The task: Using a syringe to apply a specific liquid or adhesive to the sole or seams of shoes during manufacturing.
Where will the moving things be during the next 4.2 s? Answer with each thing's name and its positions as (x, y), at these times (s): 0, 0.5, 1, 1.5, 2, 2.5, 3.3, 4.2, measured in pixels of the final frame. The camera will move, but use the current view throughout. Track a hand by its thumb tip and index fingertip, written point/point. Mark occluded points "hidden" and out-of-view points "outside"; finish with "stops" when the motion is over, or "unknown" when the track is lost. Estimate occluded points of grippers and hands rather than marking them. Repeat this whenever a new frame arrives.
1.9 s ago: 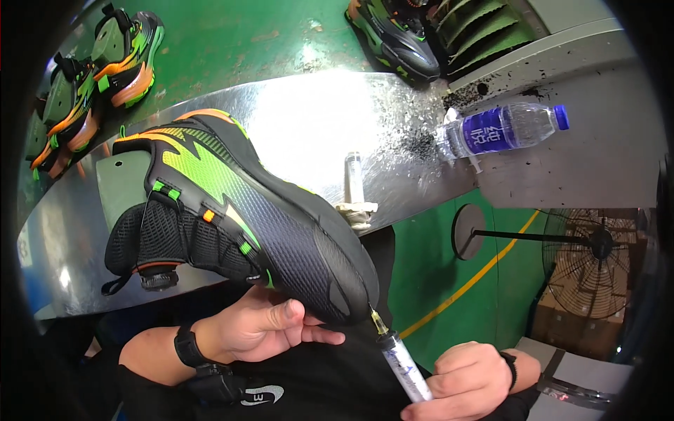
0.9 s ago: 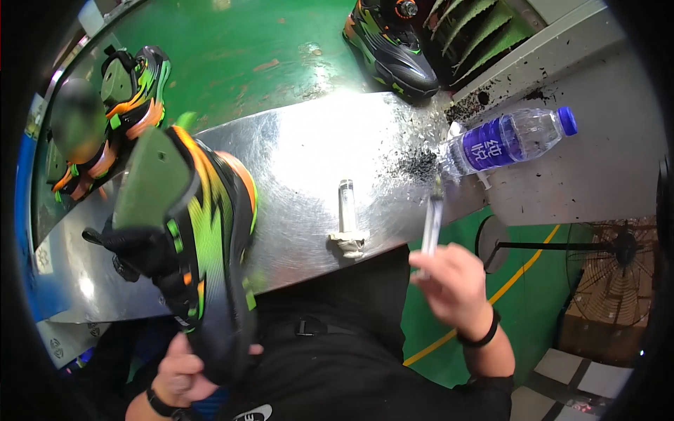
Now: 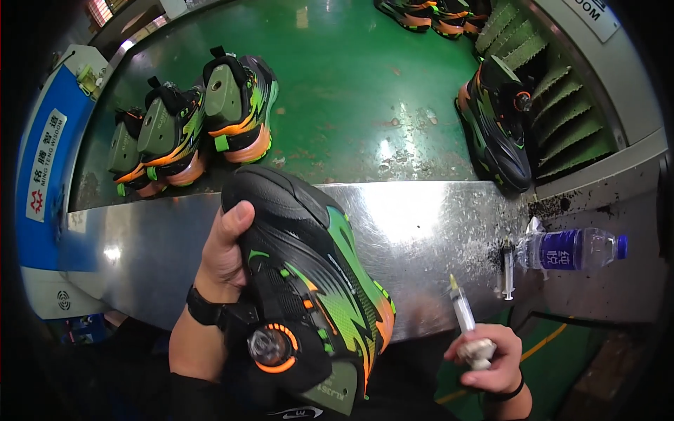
black, green and orange sneaker: (305, 289) (280, 270) (277, 259) (314, 272) (321, 301) (394, 342) (395, 356) (296, 337)
syringe with cloth-wrapped end: (467, 321) (400, 330) (393, 317) (416, 342) (430, 364) (432, 388) (427, 401) (437, 382)
left hand: (245, 203)/(279, 189) (235, 235)/(262, 190) (235, 242)/(263, 187) (234, 217)/(278, 177) (185, 226)/(234, 179) (216, 375)/(209, 247) (229, 406)/(199, 270) (137, 264)/(180, 223)
right hand: (456, 383)/(461, 338) (491, 404)/(436, 368) (485, 384)/(432, 354) (475, 402)/(432, 377) outside/(439, 402) outside outside outside/(443, 405)

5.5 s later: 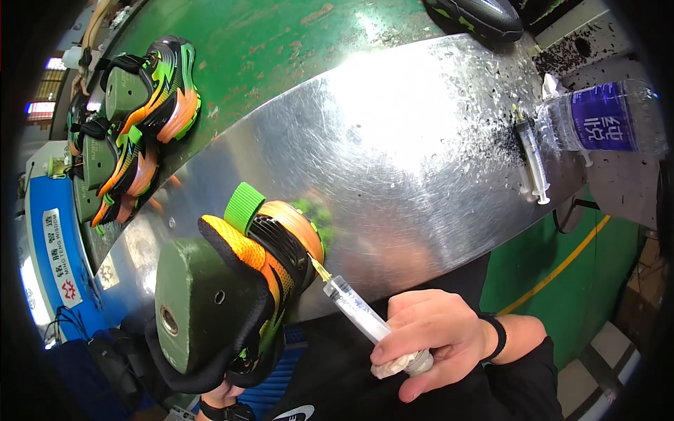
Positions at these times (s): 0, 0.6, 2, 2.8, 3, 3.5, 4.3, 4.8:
black, green and orange sneaker: (237, 289) (314, 1) outside stops
black, green and orange sneaker: (153, 93) (153, 93) (247, 227) (230, 285) (227, 288) (206, 283) (213, 295) (226, 351)
syringe with cloth-wrapped end: hidden (476, 231) (484, 226) (364, 347) (329, 350) (262, 321) (336, 369) (398, 395)
left hand: (207, 356)/(227, 329) (248, 84)/(291, 78) (230, 328)/(245, 335) (135, 256)/(159, 194) (136, 258)/(166, 193) (141, 284)/(159, 207) (132, 295)/(136, 211) (158, 393)/(101, 272)

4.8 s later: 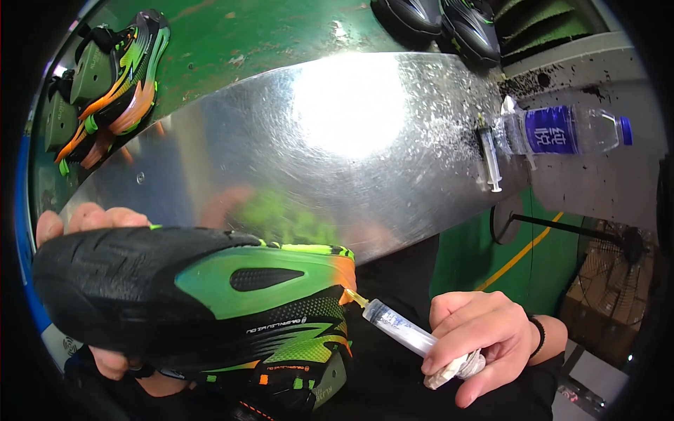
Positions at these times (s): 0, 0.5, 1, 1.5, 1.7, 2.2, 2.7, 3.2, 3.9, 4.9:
black, green and orange sneaker: (211, 310) (215, 349) (217, 350) (209, 325) (212, 293) (215, 284) (209, 291) (198, 301) (193, 303) (263, 183)
syringe with cloth-wrapped end: (408, 335) (408, 364) (404, 370) (404, 362) (405, 338) (404, 301) (377, 289) (374, 291) (354, 303) (409, 161)
left hand: (123, 373)/(64, 203) outside/(54, 306) outside/(58, 301) (146, 390)/(84, 259) (145, 370)/(101, 252) (139, 351)/(116, 239) (149, 340)/(135, 261) (162, 340)/(157, 291) (163, 337)/(165, 311) (163, 105)/(204, 53)
right hand: (458, 412)/(428, 367) outside/(430, 408) outside/(421, 409) outside/(432, 405) (457, 407)/(435, 378) (470, 362)/(427, 337) (419, 370)/(391, 335) (413, 370)/(386, 338) (383, 371)/(372, 344) (489, 202)/(489, 173)

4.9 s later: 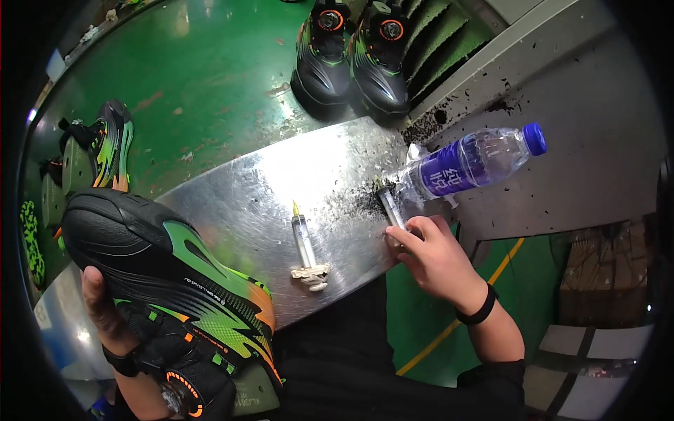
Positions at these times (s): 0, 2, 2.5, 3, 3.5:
black, green and orange sneaker: (179, 300) (140, 320) (142, 310) (143, 301) (187, 325)
plain clear syringe: (392, 210) (161, 360) (188, 344) (200, 331) (393, 260)
left hand: (103, 261)/(119, 204) (138, 337)/(122, 247) (117, 308)/(121, 227) (98, 282)/(132, 228) (106, 324)/(113, 292)
right hand: (407, 256)/(396, 232) outside outside/(265, 402) (296, 415)/(278, 390) (389, 308)/(397, 292)

